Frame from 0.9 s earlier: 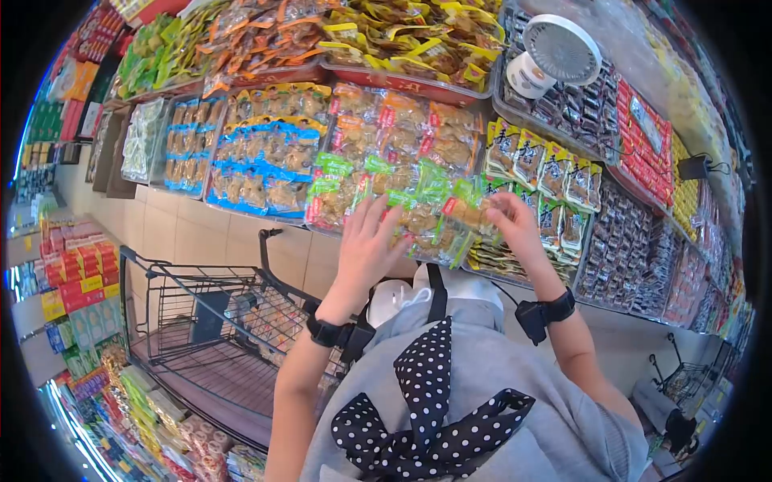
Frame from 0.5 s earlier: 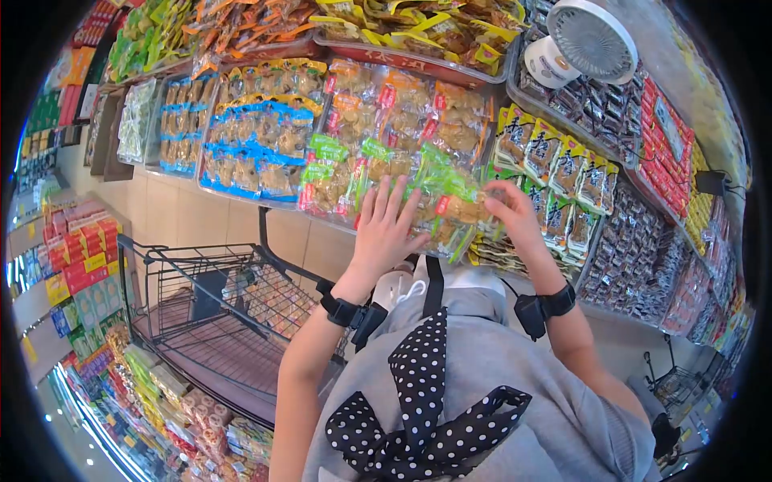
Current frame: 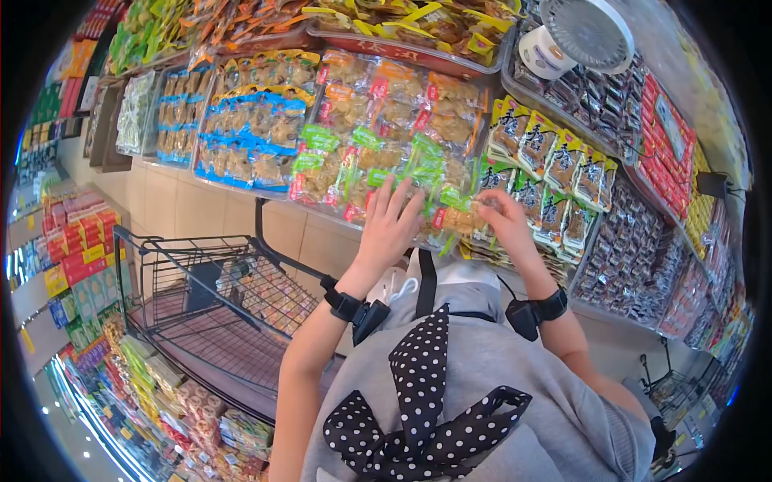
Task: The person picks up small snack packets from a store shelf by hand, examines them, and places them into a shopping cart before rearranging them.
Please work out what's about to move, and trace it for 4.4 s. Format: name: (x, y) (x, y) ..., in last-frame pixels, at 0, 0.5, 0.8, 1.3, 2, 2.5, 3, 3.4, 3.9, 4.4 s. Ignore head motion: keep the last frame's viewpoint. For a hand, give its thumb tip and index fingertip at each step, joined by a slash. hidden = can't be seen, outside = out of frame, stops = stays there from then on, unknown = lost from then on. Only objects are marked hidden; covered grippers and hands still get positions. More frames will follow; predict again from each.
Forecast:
green-edged clear snack packet: (457, 218) (448, 211) (431, 211) (431, 211) hidden hidden hidden hidden hidden hidden
left hand: (419, 222)/(420, 196) (425, 226)/(416, 213) (439, 255)/(432, 209) (438, 258)/(436, 209) (399, 300)/(374, 266) (321, 376)/(309, 374) (279, 391)/(277, 390) (276, 355)/(273, 354) (293, 331)/(290, 332) (292, 345)/(290, 347)
right hand: (480, 210)/(478, 200) (456, 208)/(470, 185) (440, 225)/(446, 184) (369, 160)/(370, 130) (385, 231)/(381, 196) (282, 387)/(271, 378) (226, 379)/(214, 378) (241, 327)/(232, 321) (288, 318)/(281, 310) (280, 328)/(283, 325)

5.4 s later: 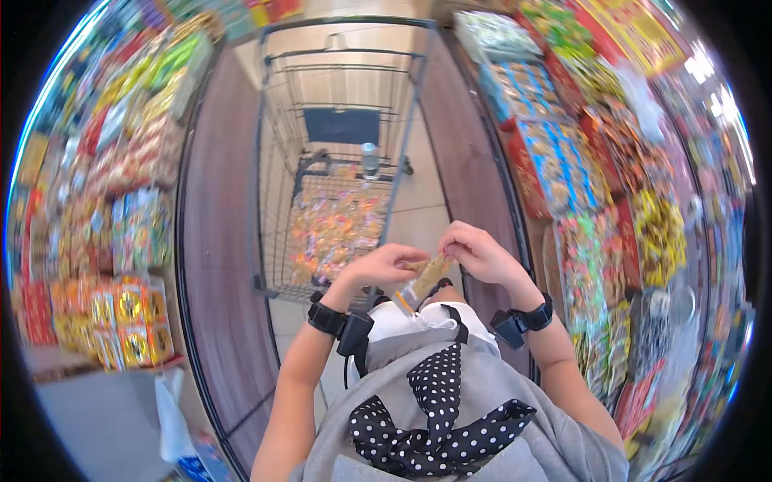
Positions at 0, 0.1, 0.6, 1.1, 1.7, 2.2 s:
orange-edged clear snack packet: (410, 266) (448, 262) (598, 283) (635, 271) (621, 217) (637, 213)
orange-edged clear snack packet: (425, 280) (474, 265) (610, 341) (607, 332) (619, 291) (624, 266)
left hand: (413, 284)/(429, 257) (461, 283)/(468, 268) (571, 278)/(586, 282) (613, 261)/(624, 259) (612, 212)/(612, 209) (628, 241)/(624, 243)
right hand: (452, 250)/(444, 250) (498, 249)/(492, 247) (618, 312)/(610, 310) (616, 296)/(609, 296) (635, 282)/(625, 278) (641, 255)/(635, 259)

